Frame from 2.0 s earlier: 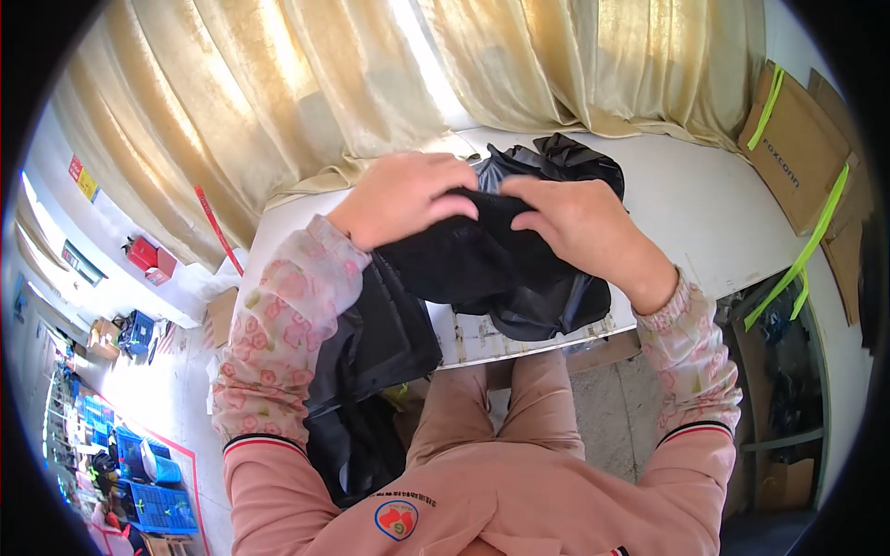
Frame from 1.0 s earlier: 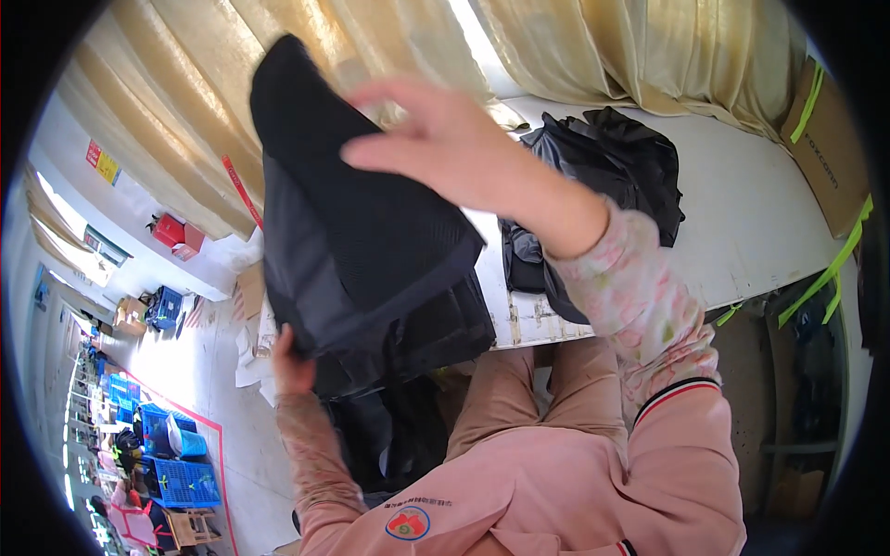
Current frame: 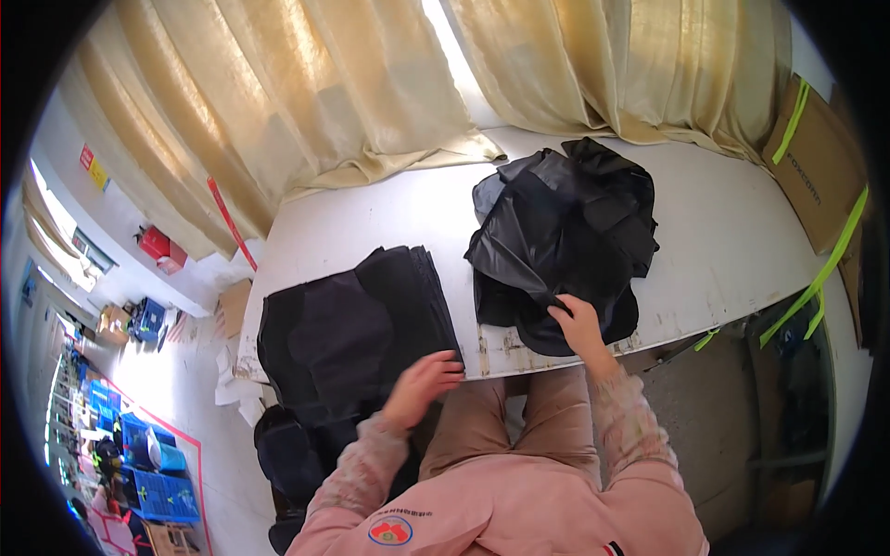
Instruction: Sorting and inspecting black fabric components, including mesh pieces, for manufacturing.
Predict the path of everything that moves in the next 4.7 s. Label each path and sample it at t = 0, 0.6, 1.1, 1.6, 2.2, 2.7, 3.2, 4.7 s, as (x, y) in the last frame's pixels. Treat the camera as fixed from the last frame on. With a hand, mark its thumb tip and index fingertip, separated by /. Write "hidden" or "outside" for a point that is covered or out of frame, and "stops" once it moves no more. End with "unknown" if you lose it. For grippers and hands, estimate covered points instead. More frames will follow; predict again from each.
black fabric and mesh panel: (545, 261) (502, 379) (460, 419) (481, 404) (452, 397) (522, 364) (569, 299) (509, 315)
left hand: (436, 362)/(447, 355) (517, 340)/(522, 301) (519, 322)/(522, 279) (514, 419)/(543, 378) (496, 296)/(514, 284) (435, 286)/(448, 287) (506, 366)/(506, 346) (349, 306)/(376, 299)
right hand: (554, 310)/(553, 303) (613, 425)/(601, 402) (538, 391)/(532, 367) (586, 282)/(573, 264) (549, 319)/(545, 298) (574, 277)/(578, 266) (621, 199)/(606, 191) (648, 230)/(640, 218)

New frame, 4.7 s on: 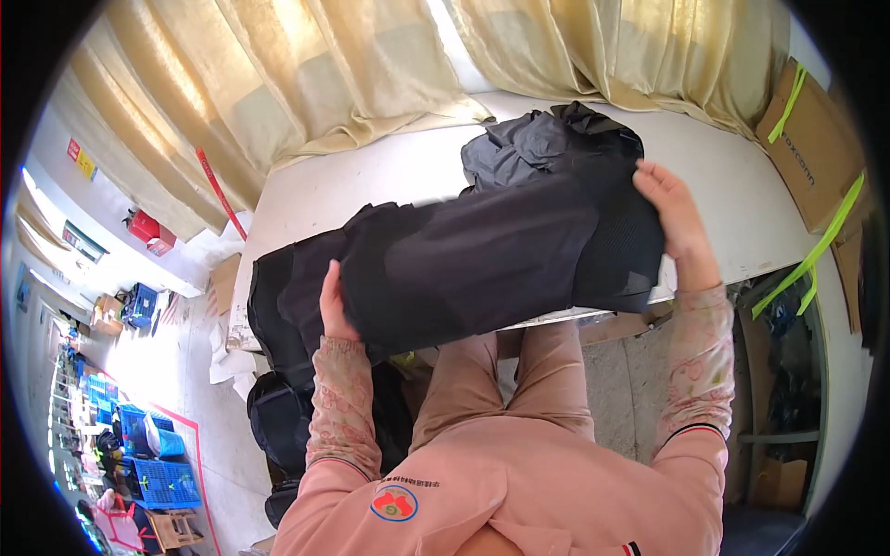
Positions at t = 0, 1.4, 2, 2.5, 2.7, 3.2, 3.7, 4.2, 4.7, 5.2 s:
black fabric and mesh panel: (494, 260) (341, 291) stops
black fabric and mesh panel: hidden (562, 229) (562, 229) (562, 229) (562, 229) (537, 281) (520, 307) (540, 293) (488, 306) (527, 268)
left hand: (335, 265)/(362, 257) (415, 338)/(405, 295) unknown
right hand: (633, 179)/(625, 169) (391, 237)/(386, 227) (397, 175)/(398, 181) (448, 200)/(459, 180) (524, 242)/(539, 218) (563, 296)/(555, 284) (580, 333)/(565, 302) (597, 205)/(595, 187) (509, 285)/(511, 252) (557, 206)/(562, 195)

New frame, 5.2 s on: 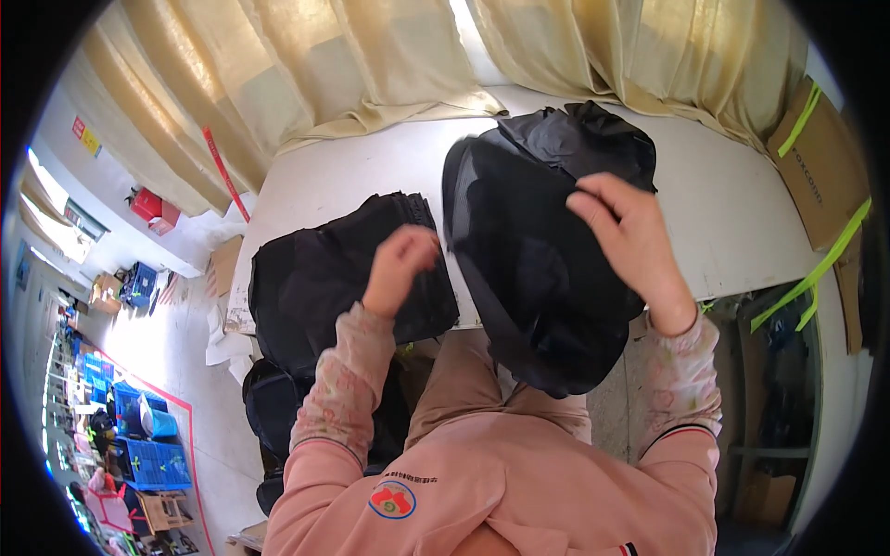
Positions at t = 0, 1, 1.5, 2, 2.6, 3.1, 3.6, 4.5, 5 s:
black fabric and mesh panel: (540, 264) (493, 241) (492, 226) (431, 239) (343, 282) stops
left hand: (432, 254)/(439, 249) (483, 275)/(509, 265) (314, 249)/(347, 243) (292, 250)/(297, 239) (221, 289)/(243, 281) (263, 267)/(242, 250) (421, 338)/(418, 294) unknown
right hand: (576, 204)/(581, 193) (547, 207)/(554, 196) (627, 180)/(625, 174) (561, 207)/(553, 176) (456, 192)/(451, 178) (422, 260)/(428, 242) (386, 222)/(401, 217) (390, 167)/(394, 170) (511, 220)/(520, 197)

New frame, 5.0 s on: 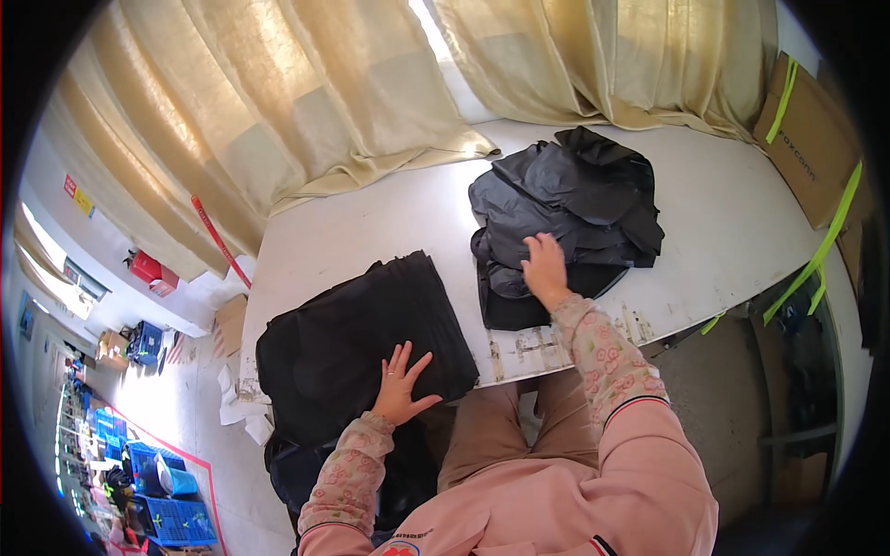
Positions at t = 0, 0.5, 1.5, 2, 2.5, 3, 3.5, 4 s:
black fabric and mesh panel: (535, 236) (550, 258) (558, 323) (552, 328) (530, 332) (540, 369) (552, 368) (560, 371)
right hand: (521, 266)/(528, 241) (564, 319)/(563, 302) (623, 379)/(614, 374) (538, 330)/(550, 313) (573, 332)/(565, 344) (574, 404)/(556, 368) (581, 381)/(571, 370) (585, 328)/(586, 307)

